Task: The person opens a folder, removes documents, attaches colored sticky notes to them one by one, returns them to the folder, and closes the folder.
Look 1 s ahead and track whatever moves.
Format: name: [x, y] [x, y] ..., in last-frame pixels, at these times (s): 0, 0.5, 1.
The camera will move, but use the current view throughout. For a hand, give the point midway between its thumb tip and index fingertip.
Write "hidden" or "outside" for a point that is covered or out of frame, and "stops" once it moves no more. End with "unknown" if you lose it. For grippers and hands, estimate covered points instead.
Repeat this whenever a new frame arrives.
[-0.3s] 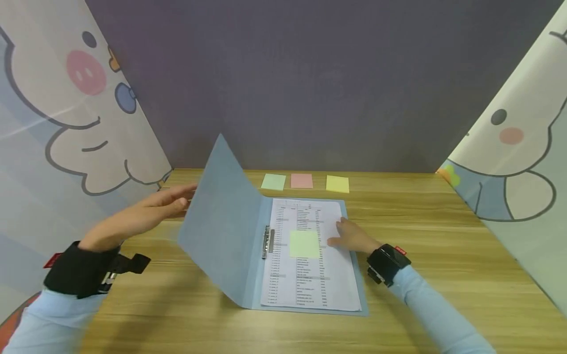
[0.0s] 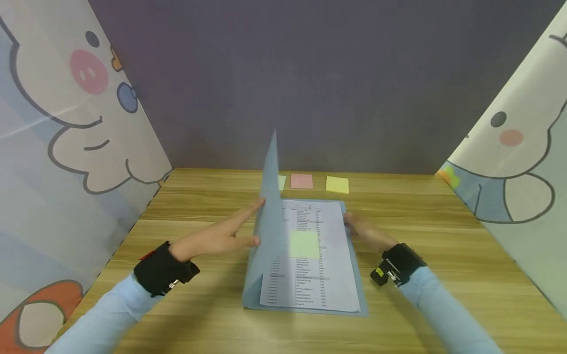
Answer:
light blue folder: [297, 246] [307, 249] [308, 255]
left hand: [257, 221] [291, 259] [295, 270]
right hand: [347, 217] [347, 219] [322, 253]

